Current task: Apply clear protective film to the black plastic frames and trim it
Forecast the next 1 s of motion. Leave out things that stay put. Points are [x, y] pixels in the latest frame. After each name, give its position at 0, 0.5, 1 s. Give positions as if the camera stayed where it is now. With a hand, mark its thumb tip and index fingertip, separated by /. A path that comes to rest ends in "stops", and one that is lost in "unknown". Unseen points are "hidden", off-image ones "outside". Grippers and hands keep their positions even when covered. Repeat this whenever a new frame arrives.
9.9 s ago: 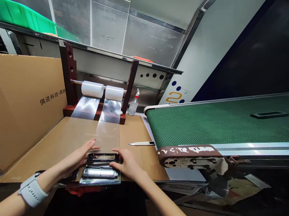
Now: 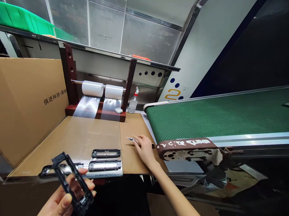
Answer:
right hand: [134, 140]/[132, 136] [80, 210]/[79, 189] [77, 194]/[76, 185]

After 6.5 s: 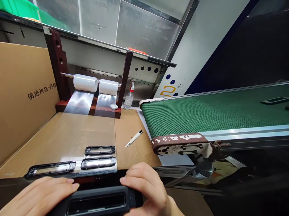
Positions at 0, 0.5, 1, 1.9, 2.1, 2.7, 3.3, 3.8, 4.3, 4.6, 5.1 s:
black plastic frame: [97, 202] [92, 212] [72, 151] [62, 151] [62, 152] [56, 152] stops
white utility knife: [134, 138] [134, 138] [134, 138] [134, 138] [134, 138] [134, 138] [136, 144] [109, 150] hidden hidden hidden
right hand: [118, 214]/[124, 179] [114, 213]/outside [88, 162]/[89, 150] [75, 156]/[76, 147] [75, 156]/[77, 146] [137, 140]/[130, 135] [134, 150]/[130, 147] [112, 152]/[107, 147] [100, 157]/[94, 154] [102, 157]/[96, 155] [112, 155]/[107, 154]

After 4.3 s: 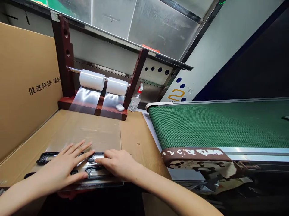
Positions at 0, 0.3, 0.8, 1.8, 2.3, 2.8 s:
white utility knife: hidden hidden hidden [132, 156] [95, 161] [47, 168]
right hand: [104, 164]/[97, 160] [106, 165]/[100, 161] [117, 163]/[112, 161] [135, 157]/[129, 155] [61, 168]/[53, 163] [56, 168]/[51, 162]

